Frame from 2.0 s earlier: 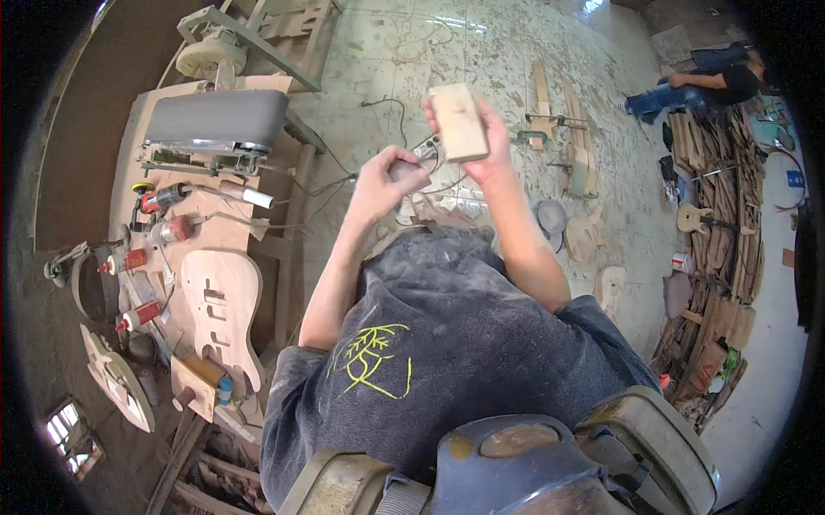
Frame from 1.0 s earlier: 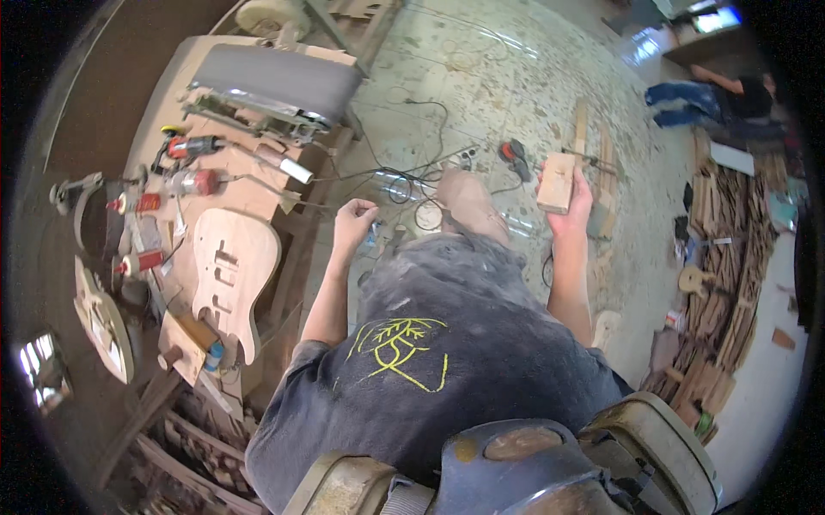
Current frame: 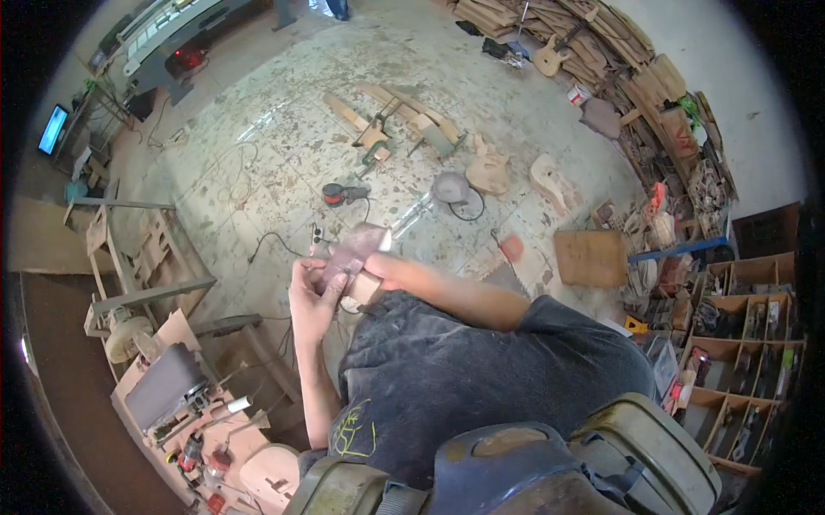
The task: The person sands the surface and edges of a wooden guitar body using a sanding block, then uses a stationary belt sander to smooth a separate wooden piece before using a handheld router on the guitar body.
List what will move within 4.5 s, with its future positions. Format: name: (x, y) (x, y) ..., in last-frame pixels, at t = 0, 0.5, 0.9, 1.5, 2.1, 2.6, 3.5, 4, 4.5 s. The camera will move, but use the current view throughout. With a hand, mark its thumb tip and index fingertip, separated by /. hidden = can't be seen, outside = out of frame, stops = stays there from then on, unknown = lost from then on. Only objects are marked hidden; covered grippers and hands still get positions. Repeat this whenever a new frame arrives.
wooden sanding block: (366, 273) (339, 256) (337, 362) (354, 468) (316, 465) (313, 467) (313, 466) (298, 460) (248, 442)
reddish-brown sandpaper piece: (353, 254) (342, 247) (328, 367) (352, 469) (315, 466) (313, 468) (312, 466) (297, 460) (247, 442)
pale wooden guitar body with routed cavities: (273, 479) (273, 479) (273, 479) (273, 479) (295, 477) (296, 481) (293, 479) (292, 481) hidden
left hand: (342, 275)/(323, 262) (341, 268)/(320, 268) (346, 382)/(321, 392) (373, 482)/(347, 484) (283, 483)/(276, 497) stops
right hand: (334, 250)/(318, 259) (332, 255)/(318, 248) (351, 364)/(332, 367) (365, 472)/(357, 465) (328, 464)/(318, 467) (316, 467)/(299, 465) (311, 466)/(292, 464) (298, 462)/(282, 459) (268, 450)/(256, 447)

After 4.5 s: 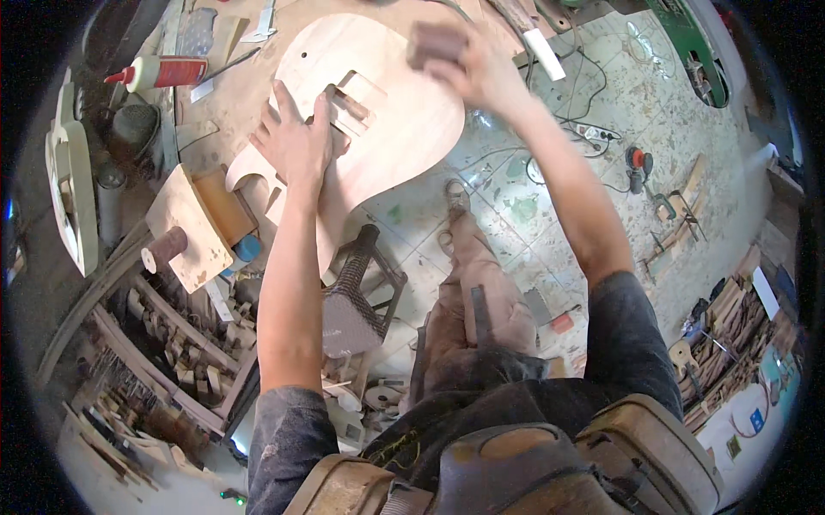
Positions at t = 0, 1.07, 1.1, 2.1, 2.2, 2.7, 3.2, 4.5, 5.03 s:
wooden sanding block: (437, 48) (462, 68) (460, 62) (444, 68) (432, 151) (467, 63) (450, 143) (422, 102) (408, 127)
reddish-brown sandpaper piece: (436, 46) (462, 67) (460, 61) (444, 67) (432, 149) (468, 62) (450, 141) (422, 100) (407, 126)
pale wooden guitar body with routed cavities: hidden (353, 117) (350, 117) (346, 120) (327, 132) (351, 116) (334, 125) (331, 119) (325, 126)
right hand: (423, 88)/(420, 63) (428, 121)/(437, 86) (436, 105)/(446, 72) (435, 107)/(437, 80) (430, 159)/(431, 129) (444, 107)/(452, 77) (447, 155)/(451, 111) (412, 111)/(426, 87) (394, 153)/(417, 127)

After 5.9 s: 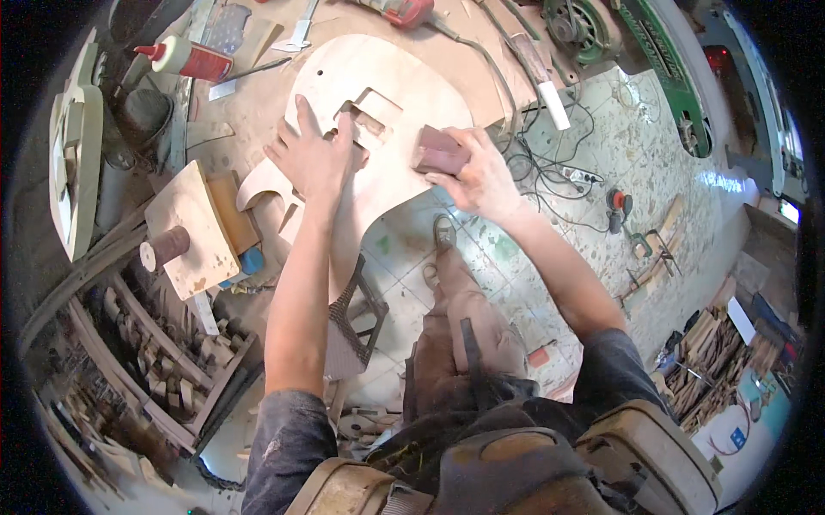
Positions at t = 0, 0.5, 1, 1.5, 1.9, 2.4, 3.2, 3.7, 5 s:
wooden sanding block: (440, 153) (463, 66) (449, 86) (452, 46) (455, 43) (448, 75) (462, 75) (462, 155) (487, 81)
reddish-brown sandpaper piece: (440, 152) (463, 64) (449, 85) (451, 44) (454, 42) (448, 74) (462, 74) (462, 153) (487, 80)
pale wooden guitar body with routed cavities: (361, 138) (376, 131) (369, 130) (378, 127) (380, 128) (370, 132) (364, 133) (360, 134) (376, 129)
right hand: (436, 153)/(447, 128) (445, 96)/(456, 75) (442, 100)/(444, 77) (449, 81)/(449, 54) (444, 85)/(446, 63) (441, 109)/(442, 78) (451, 107)/(455, 81) (456, 154)/(458, 128) (475, 110)/(482, 92)

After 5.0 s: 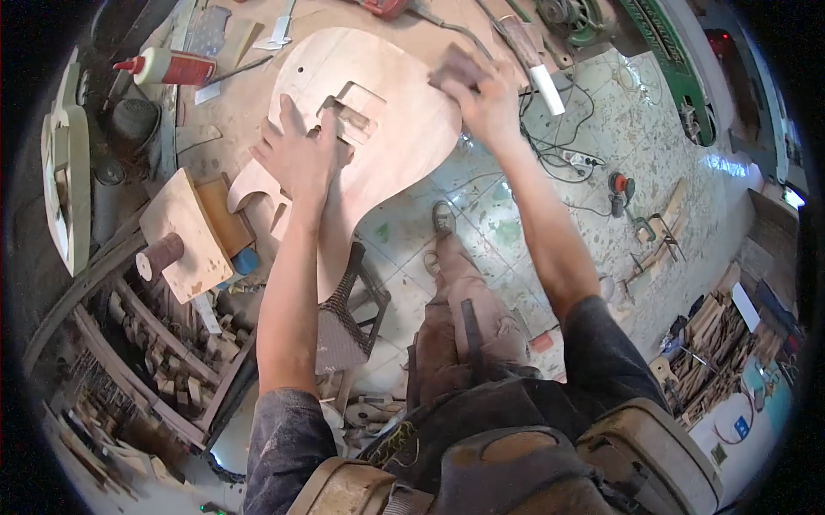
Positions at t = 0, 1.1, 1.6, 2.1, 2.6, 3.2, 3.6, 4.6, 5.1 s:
wooden sanding block: (458, 71) (468, 95) (450, 136) (443, 109) (431, 112) (425, 145) (411, 131) (406, 68) (449, 47)
reddish-brown sandpaper piece: (458, 70) (468, 94) (450, 134) (443, 108) (431, 110) (424, 144) (410, 130) (406, 67) (446, 45)
left hand: (331, 113)/(282, 97) (328, 117)/(280, 101) (324, 121)/(276, 106) (325, 123)/(276, 106) (328, 120)/(279, 104) (329, 124)/(279, 107) (327, 124)/(277, 108) (335, 116)/(288, 99) (386, 194)/(375, 144)
right hand: (447, 102)/(453, 83) (455, 118)/(450, 108) (439, 134)/(445, 103) (438, 132)/(445, 102) (433, 120)/(428, 84) (430, 145)/(416, 109) (424, 130)/(410, 91) (418, 90)/(401, 72) (452, 71)/(466, 49)

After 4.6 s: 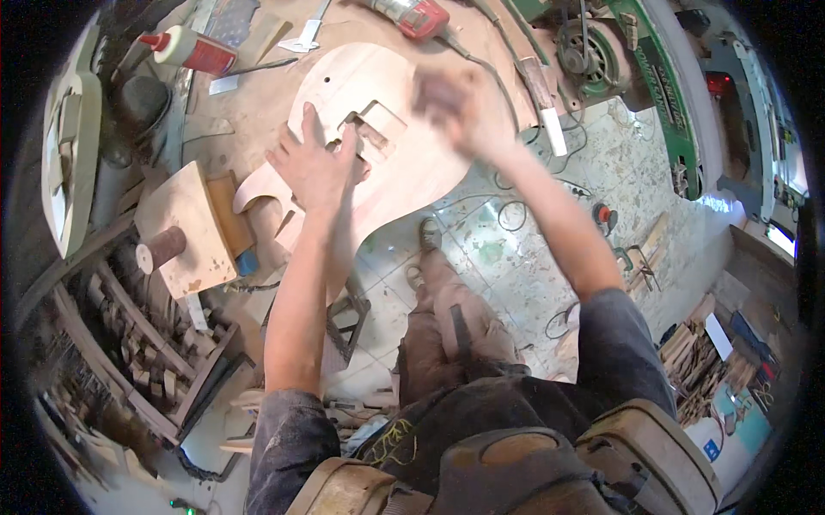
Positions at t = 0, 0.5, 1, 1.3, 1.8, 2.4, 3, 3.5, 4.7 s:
wooden sanding block: (438, 95) (479, 80) (490, 90) stops
reddish-brown sandpaper piece: (438, 94) (476, 78) (487, 88) stops
pale wooden guitar body with routed cavities: (366, 147) (359, 144) (339, 145) (386, 253) (580, 336) (587, 370) (562, 342) (567, 346) (570, 357)
left hand: (358, 128)/(313, 103) (395, 209)/(393, 160) (346, 228)/(340, 153) (412, 346)/(376, 292) (557, 434)/(594, 421) (582, 447)/(616, 444) (663, 356)/(656, 320) (678, 359)/(663, 331) (670, 295)/(641, 271)
right hand: (442, 116)/(429, 96) (475, 101)/(490, 81) (507, 249)/(506, 242) (494, 269)/(478, 255) (505, 443)/(573, 414) (529, 440)/(552, 416) (527, 449)/(556, 413) (522, 453)/(561, 421) (588, 467)/(590, 455)

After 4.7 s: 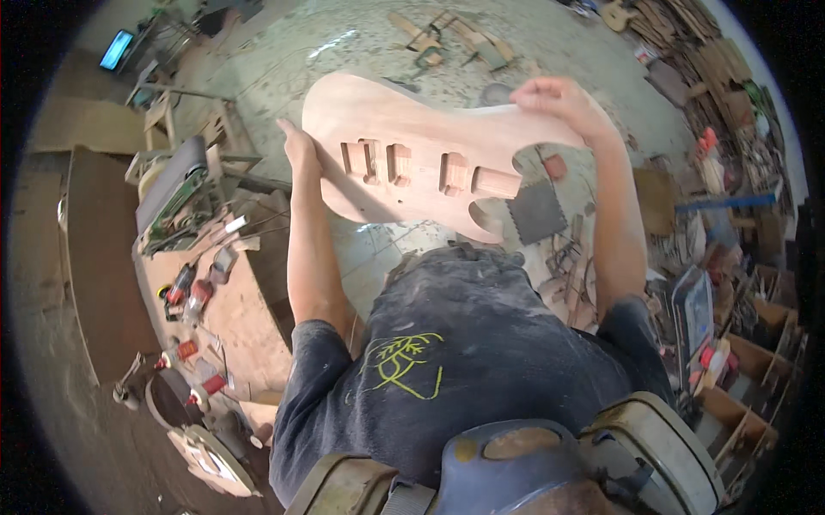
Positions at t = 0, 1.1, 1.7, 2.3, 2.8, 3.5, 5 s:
pale wooden guitar body with routed cavities: (419, 157) (429, 197) (280, 177) (167, 197) (162, 207) (163, 199) (163, 199)
red and silver handheld router: (197, 299) (197, 299) (197, 299) (197, 299) (197, 299) (197, 299) (255, 173)
left hand: (280, 118)/(303, 128) (339, 199)/(355, 191) (213, 242)/(222, 230) (152, 251)/(159, 241) (162, 251)/(170, 241) (195, 283)/(209, 272) (272, 160)/(269, 155)
right hand: (521, 113)/(518, 107) (553, 141)/(539, 131) (344, 42)/(346, 45) (222, 53)/(221, 77) (392, 138)/(401, 150) (354, 159)/(369, 161) (352, 180)/(343, 184)

